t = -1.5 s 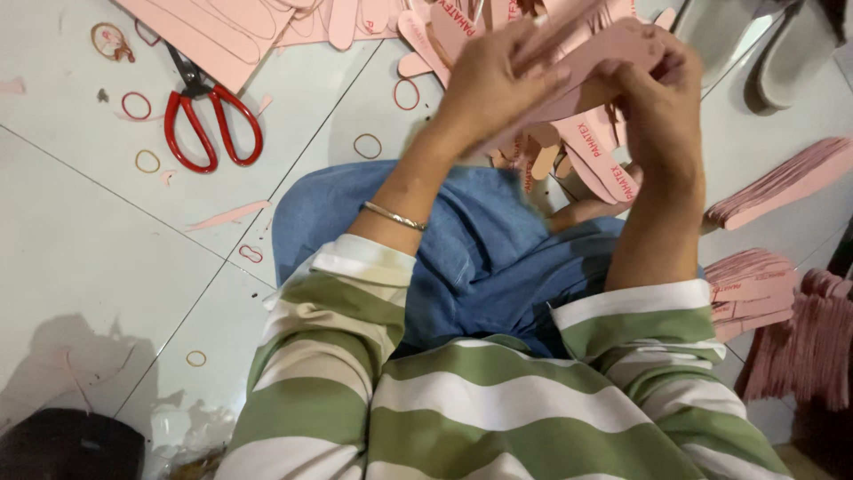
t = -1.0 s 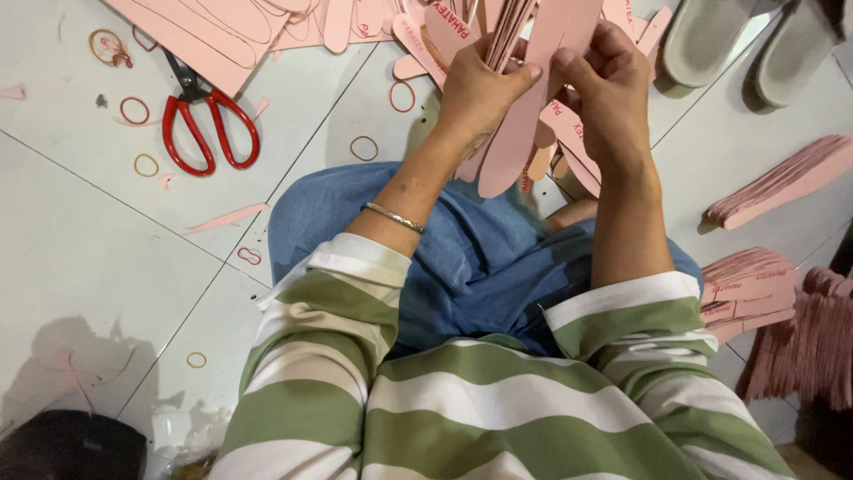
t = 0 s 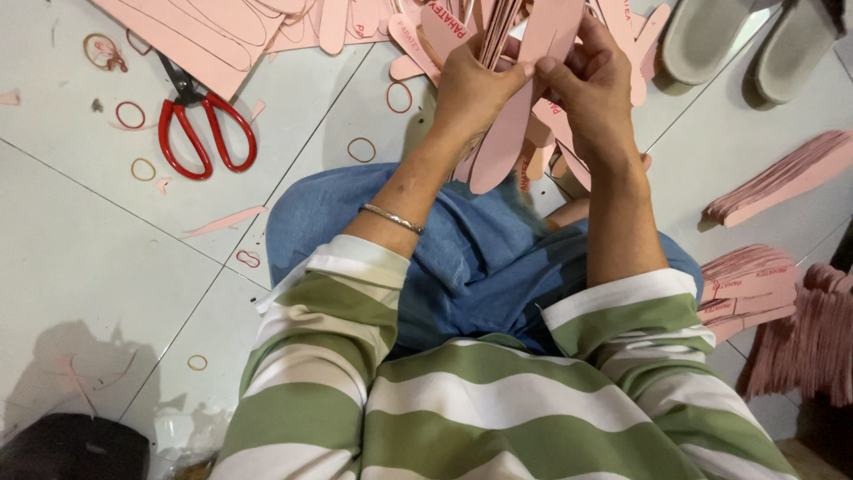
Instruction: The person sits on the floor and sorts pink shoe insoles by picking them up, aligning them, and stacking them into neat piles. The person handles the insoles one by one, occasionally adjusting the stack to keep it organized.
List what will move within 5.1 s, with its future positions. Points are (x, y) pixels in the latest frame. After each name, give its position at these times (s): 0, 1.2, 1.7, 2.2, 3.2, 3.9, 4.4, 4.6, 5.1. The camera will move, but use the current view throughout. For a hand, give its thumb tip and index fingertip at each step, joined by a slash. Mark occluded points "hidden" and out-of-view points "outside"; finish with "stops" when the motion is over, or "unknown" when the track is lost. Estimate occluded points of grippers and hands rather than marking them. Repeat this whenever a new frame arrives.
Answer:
stack of pink insoles: (497, 47) (407, 53) (493, 90) hidden hidden (726, 162) (723, 160) (724, 159) (763, 149)
pink insole printed PAHATEX: hidden (576, 133) (576, 133) (576, 133) (576, 133) (576, 133) (576, 133) (576, 133) (553, 138)
left hand: (531, 63)/(522, 50) outside/(389, 26) (498, 33)/(514, 37) (548, 133)/(548, 114) (575, 81)/(558, 5) outside outside (379, 467)/(533, 465) (543, 209)/(581, 180)
right hand: (543, 59)/(555, 5) (462, 114)/(459, 70) (544, 43)/(538, 15) (578, 48)/(650, 4) (544, 97)/(547, 74) (706, 156)/(713, 173) (694, 161)/(705, 181) (694, 162)/(708, 185) (615, 67)/(626, 40)

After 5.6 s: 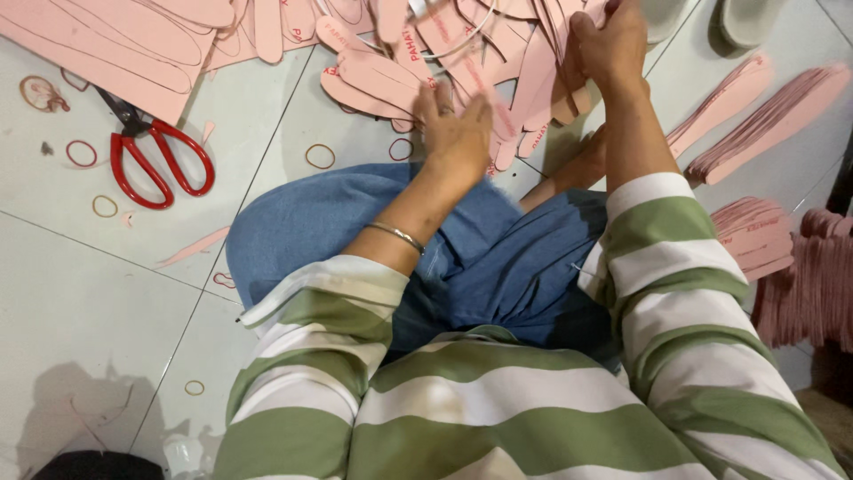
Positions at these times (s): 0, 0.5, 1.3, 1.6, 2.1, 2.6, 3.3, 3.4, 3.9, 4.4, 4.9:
small bunch of pink insoles: hidden (570, 36) (545, 3) (506, 21) (543, 51) hidden hidden hidden (709, 403) (691, 354) (748, 353)
pink insole: hidden hidden hidden hidden hidden (487, 44) (437, 56) (432, 55) (390, 10) outside outside
pink insole printed PAHATEX: (467, 73) (422, 39) hidden hidden hidden hidden hidden hidden hidden hidden hidden
left hand: (483, 142)/(486, 96) (466, 123)/(434, 79) (488, 62)/(463, 30) (534, 47)/(520, 28) (479, 34)/outside (482, 56)/(469, 34) (436, 36)/(423, 28) (424, 25)/(415, 17) outside outside outside
right hand: (578, 14)/(603, 1) (565, 17)/(594, 6) (567, 11)/outside (557, 9)/(562, 5) outside unknown

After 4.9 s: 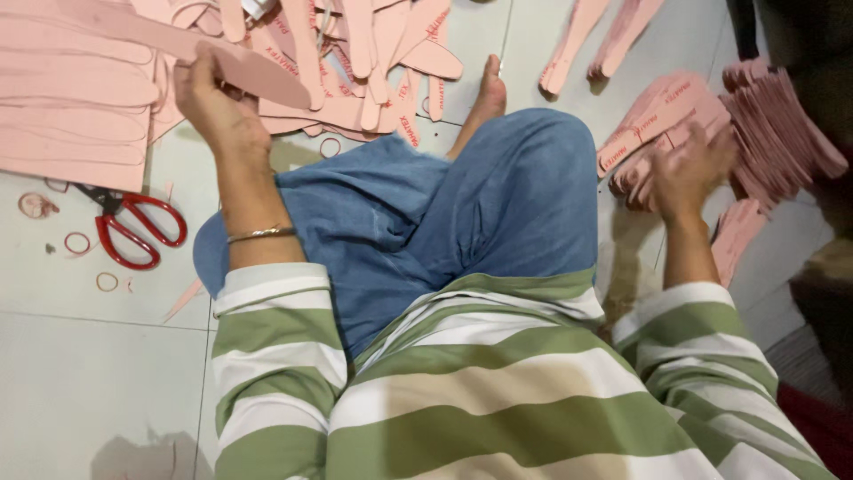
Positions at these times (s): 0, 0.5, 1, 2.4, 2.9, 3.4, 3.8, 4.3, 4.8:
pink insole: (187, 47) (262, 59) (291, 64) (403, 118) (412, 114) (352, 43) (324, 43) (329, 50) (337, 54)
pink insole: hidden hidden hidden hidden hidden (420, 113) (416, 120) (445, 49) outside
left hand: (196, 42)/(197, 42) (235, 28)/(231, 28) (289, 31)/(278, 18) (407, 123)/(403, 121) (411, 128)/(402, 126) (375, 61)/(361, 50) (352, 45)/(349, 39) (354, 48)/(350, 40) (352, 28)/(365, 25)
right hand: (649, 154)/(690, 126) (626, 137)/(644, 122) (452, 67)/(448, 12) outside (435, 3)/outside (486, 9)/outside (431, 100)/(460, 52) (481, 1)/outside outside

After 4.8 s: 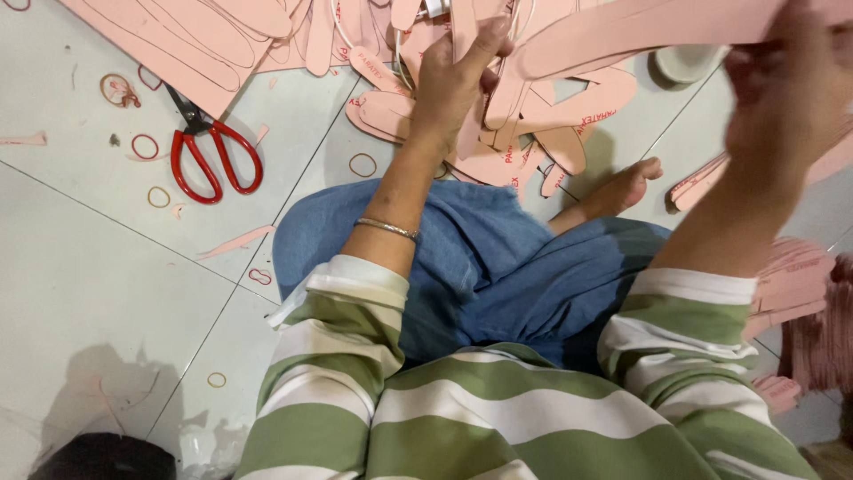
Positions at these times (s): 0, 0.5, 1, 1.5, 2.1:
pink insole: (465, 47) (455, 35) (434, 33) (467, 24) (489, 38)
pink insole: (653, 20) (588, 1) (512, 28) (506, 90) (517, 108)
pink insole: (640, 45) (636, 53) (634, 75) (577, 87) (531, 101)
left hand: (495, 30)/(506, 29) (490, 23)/(495, 17) outside/(449, 7) (504, 25)/(511, 21) (529, 49)/(528, 32)
right hand: (794, 28)/(781, 35) (712, 12)/(708, 4) (691, 26)/(690, 19) (627, 30)/outside (560, 59)/(564, 24)

